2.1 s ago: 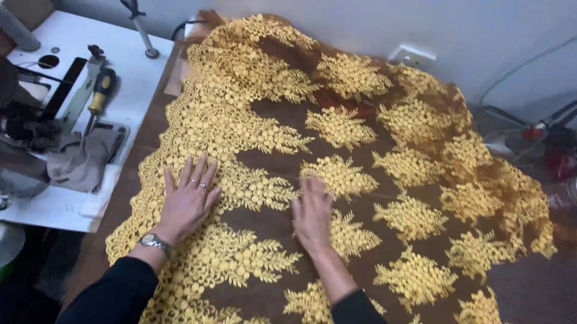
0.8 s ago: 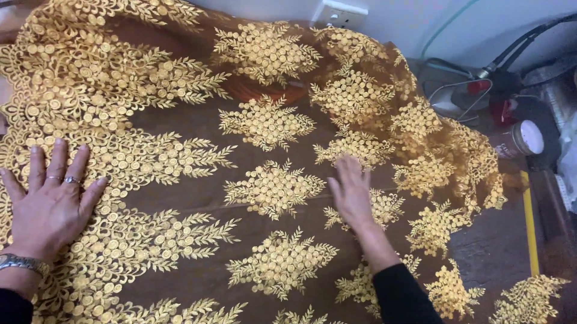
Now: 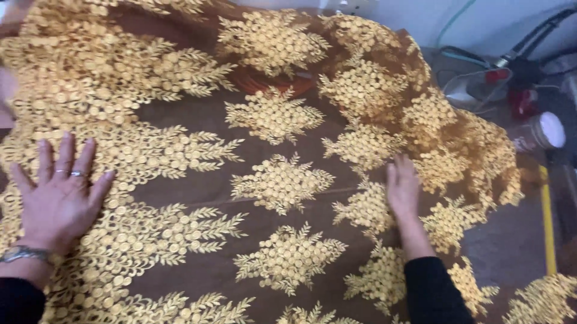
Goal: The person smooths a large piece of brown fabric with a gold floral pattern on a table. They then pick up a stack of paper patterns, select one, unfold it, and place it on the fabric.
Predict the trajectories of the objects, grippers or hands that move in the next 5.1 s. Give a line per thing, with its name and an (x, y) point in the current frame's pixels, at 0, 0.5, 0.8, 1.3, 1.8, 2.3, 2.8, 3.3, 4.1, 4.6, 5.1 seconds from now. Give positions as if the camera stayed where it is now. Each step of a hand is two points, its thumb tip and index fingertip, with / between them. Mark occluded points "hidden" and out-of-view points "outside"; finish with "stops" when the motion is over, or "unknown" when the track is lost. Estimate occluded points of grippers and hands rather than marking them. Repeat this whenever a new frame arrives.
brown fabric with gold floral embroidery: (281, 184) (278, 185) (277, 185) (254, 188) (278, 184) (258, 187) (244, 187) (269, 185) (257, 188) (189, 257) outside
left hand: (115, 169)/(94, 137) (111, 172)/(92, 139) (111, 172)/(91, 138) (114, 171)/(92, 138) (128, 166)/(116, 133) (207, 169)/(200, 139) (108, 157)/(92, 126) (105, 153)/(91, 121) (90, 168)/(68, 140) outside outside
right hand: (391, 165)/(395, 154) (333, 127)/(324, 122) (344, 132)/(340, 124) (254, 173)/(256, 144) (378, 158)/(388, 142) (264, 177)/(269, 149) (244, 170)/(247, 140) (311, 161)/(319, 139) (113, 200)/(113, 168) (194, 207)/(193, 178) (34, 284)/(30, 239)

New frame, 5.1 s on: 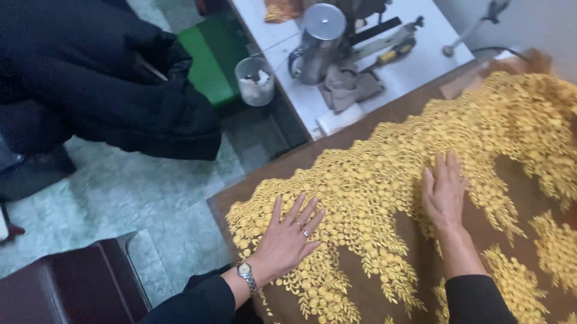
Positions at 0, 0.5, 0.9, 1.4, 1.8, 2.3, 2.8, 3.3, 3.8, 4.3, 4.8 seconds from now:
brown fabric with gold floral embroidery: (428, 238) (439, 214) (402, 206) (392, 205) (389, 207) (386, 207) (385, 208) (382, 208) (380, 207) (384, 205) (384, 204)
left hand: (322, 244)/(325, 210) (277, 235)/(283, 232) (215, 192)/(215, 185) (214, 194)/(212, 192) (222, 191)/(220, 188) (220, 186)/(222, 185) (214, 211)/(218, 190) (209, 208)/(214, 192) (215, 218)/(221, 192) (217, 218)/(223, 197) (215, 219)/(221, 199)
right hand: (428, 170)/(439, 152) (393, 157)/(400, 140) (274, 202)/(266, 200) (268, 202)/(261, 200) (268, 203)/(261, 202) (267, 204)/(260, 202) (262, 204)/(254, 202) (249, 211)/(243, 209) (248, 211)/(242, 209) (249, 207)/(243, 204) (262, 199)/(256, 195)

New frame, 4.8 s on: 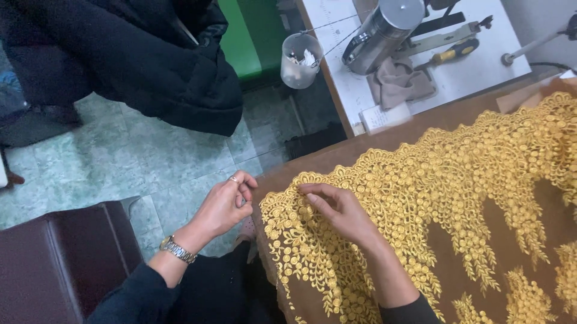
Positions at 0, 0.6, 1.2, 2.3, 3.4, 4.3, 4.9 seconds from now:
brown fabric with gold floral embroidery: (442, 225) (503, 226) (490, 223) (489, 224) (473, 218) (469, 221) (500, 228)
left hand: (247, 209)/(255, 188) (325, 230)/(329, 192) (339, 237)/(345, 200) (345, 236)/(356, 196) (348, 235)/(357, 193) (345, 235)/(355, 196) (345, 236)/(354, 197)
right hand: (307, 199)/(298, 192) (436, 160)/(454, 142) (423, 155)/(445, 138) (505, 148)/(519, 138) (496, 140)/(514, 128) (478, 130)/(490, 115) (420, 151)/(439, 130)

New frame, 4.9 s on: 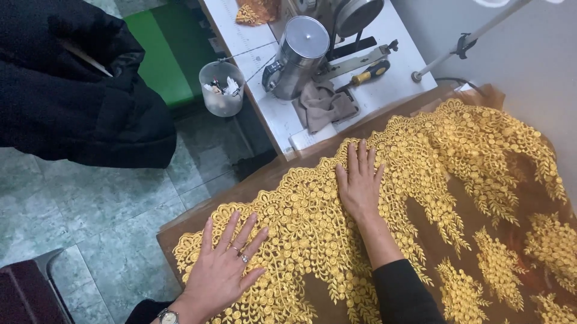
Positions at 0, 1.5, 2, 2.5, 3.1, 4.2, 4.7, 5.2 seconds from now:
brown fabric with gold floral embroidery: (410, 234) (430, 262) (425, 265) (417, 310) outside outside outside outside
left hand: (268, 271)/(269, 227) (270, 273)/(273, 230) (264, 271)/(268, 232) (231, 224)/(242, 187) (278, 304)/(296, 264) outside outside outside/(307, 306)
right hand: (337, 166)/(352, 143) (349, 179)/(359, 155) (371, 259)/(386, 235) (363, 315)/(383, 296) outside outside outside outside

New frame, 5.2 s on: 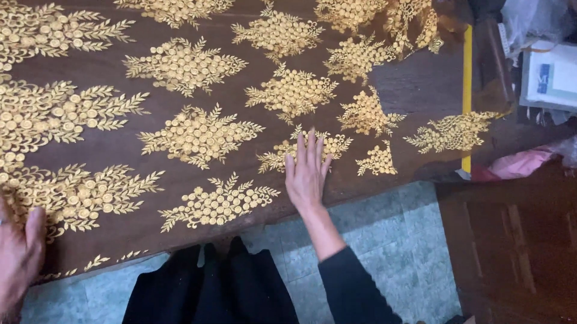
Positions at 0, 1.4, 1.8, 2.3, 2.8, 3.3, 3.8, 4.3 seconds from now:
brown fabric with gold floral embroidery: (216, 95) (233, 97) (230, 96) (233, 94) (235, 94) (234, 97) (233, 99) (239, 99)
left hand: (38, 202)/(0, 178) (178, 175)/(159, 142) (185, 173)/(166, 138) stops
right hand: (287, 154)/(301, 131) (341, 166)/(358, 153) (338, 136)/(354, 121) (453, 160)/(442, 167) (439, 152)/(443, 154) (447, 151)/(443, 154) (438, 172)/(441, 166) (373, 149)/(386, 135)

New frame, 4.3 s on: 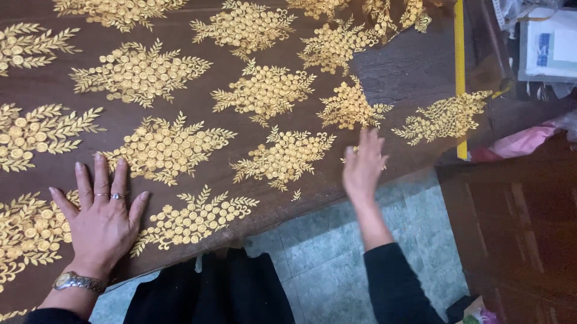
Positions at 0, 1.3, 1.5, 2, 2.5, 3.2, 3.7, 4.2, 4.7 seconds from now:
brown fabric with gold floral embroidery: (198, 108) (194, 100) (195, 102) (200, 98) (178, 102) (139, 100) (132, 100) (125, 99) (101, 98)
left hand: (147, 194)/(122, 160) (147, 193)/(123, 157) (148, 193)/(124, 157) (149, 194)/(125, 159) (195, 188)/(177, 152) (225, 251)/(212, 213) (152, 202)/(136, 170) (153, 250)/(128, 218) (61, 242)/(15, 217)
right hand: (355, 148)/(369, 131) (421, 114)/(413, 109) (417, 113)/(413, 106) (346, 142)/(353, 120) (302, 139)/(313, 115) (270, 171)/(281, 146) (158, 189)/(156, 157) (191, 208)/(190, 176) (184, 196)/(188, 162)

